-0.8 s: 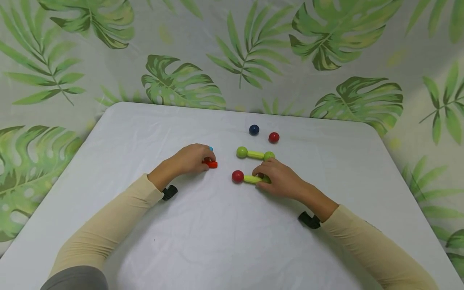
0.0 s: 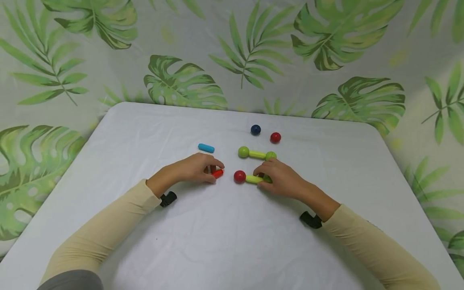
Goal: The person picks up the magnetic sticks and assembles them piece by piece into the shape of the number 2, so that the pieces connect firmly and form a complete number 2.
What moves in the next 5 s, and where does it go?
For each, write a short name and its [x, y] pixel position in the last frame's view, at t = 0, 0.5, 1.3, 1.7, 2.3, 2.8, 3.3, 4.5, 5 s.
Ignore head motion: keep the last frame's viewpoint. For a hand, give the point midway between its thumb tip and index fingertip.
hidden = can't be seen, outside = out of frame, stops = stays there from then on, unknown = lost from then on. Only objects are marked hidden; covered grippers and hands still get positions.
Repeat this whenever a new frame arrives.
red magnetic stick: [217, 174] [215, 176] [215, 177] [217, 181] [220, 182] [228, 189] [232, 186] [238, 189] [238, 190]
left hand: [223, 175] [221, 179] [220, 178] [221, 181] [222, 184] [226, 193] [234, 190] [239, 193] [240, 193]
right hand: [258, 181] [250, 177] [243, 176] stops

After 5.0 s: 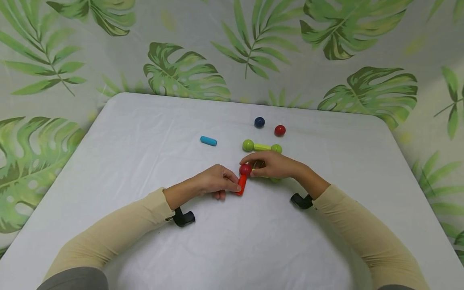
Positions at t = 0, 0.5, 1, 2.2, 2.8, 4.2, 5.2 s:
dark blue magnetic ball: [260, 122] [260, 122] [260, 122] [260, 122] [260, 122] [254, 127] [233, 143]
left hand: [243, 189] [240, 187] [236, 177] [255, 121] [261, 121] [259, 128] [238, 144]
right hand: [249, 170] [248, 170] [248, 170] [249, 174] [249, 174] [249, 174] [246, 185]

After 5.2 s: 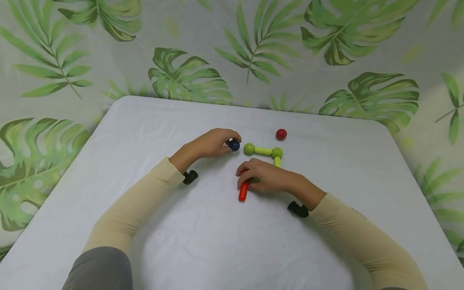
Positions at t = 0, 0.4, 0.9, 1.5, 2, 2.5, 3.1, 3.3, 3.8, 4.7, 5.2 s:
dark blue magnetic ball: [234, 145] [228, 152] [222, 162] [217, 168] [216, 169] [215, 170] [237, 195] [237, 197] [241, 202] [244, 204] [247, 207]
left hand: [239, 146] [233, 153] [227, 162] [221, 169] [221, 169] [220, 171] [239, 195] [241, 197] [244, 203] [247, 204] [249, 207]

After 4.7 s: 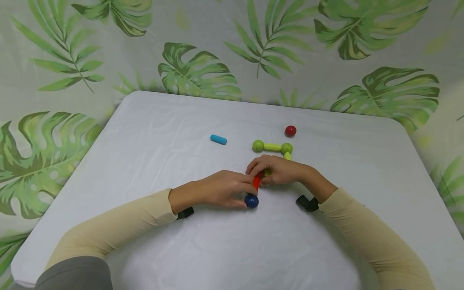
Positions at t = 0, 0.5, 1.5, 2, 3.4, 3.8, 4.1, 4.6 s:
light blue magnetic stick: [218, 139] [218, 139] [218, 139] [218, 139] [221, 142] [222, 142] [226, 141] [231, 138]
right hand: [258, 181] [258, 178] [264, 167] [263, 134] [225, 140] [224, 143] [228, 141] [232, 138]

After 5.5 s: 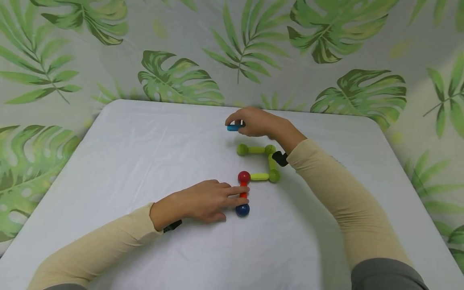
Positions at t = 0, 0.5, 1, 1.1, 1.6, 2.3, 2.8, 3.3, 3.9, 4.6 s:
light blue magnetic stick: [235, 127] [254, 137] [269, 146] [272, 147] [287, 161] [280, 191] [274, 197] [266, 198] [259, 200] [256, 200]
left hand: [240, 208] [244, 206] [247, 201] [247, 201] [246, 197] [244, 195] stops
right hand: [235, 129] [254, 140] [269, 148] [272, 150] [286, 163] [280, 191] [274, 198] [267, 200] [260, 202] [258, 202]

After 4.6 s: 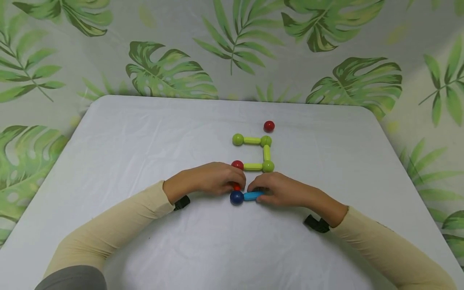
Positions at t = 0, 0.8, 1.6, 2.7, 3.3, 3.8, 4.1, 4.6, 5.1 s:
red magnetic ball: [269, 126] [269, 126] [269, 126] [269, 126] [269, 126] [272, 128] [271, 127] [281, 126] [291, 139]
right hand: [255, 197] [257, 197] [264, 195] [289, 130] [271, 122] [272, 129] [271, 129] [280, 128] [291, 140]

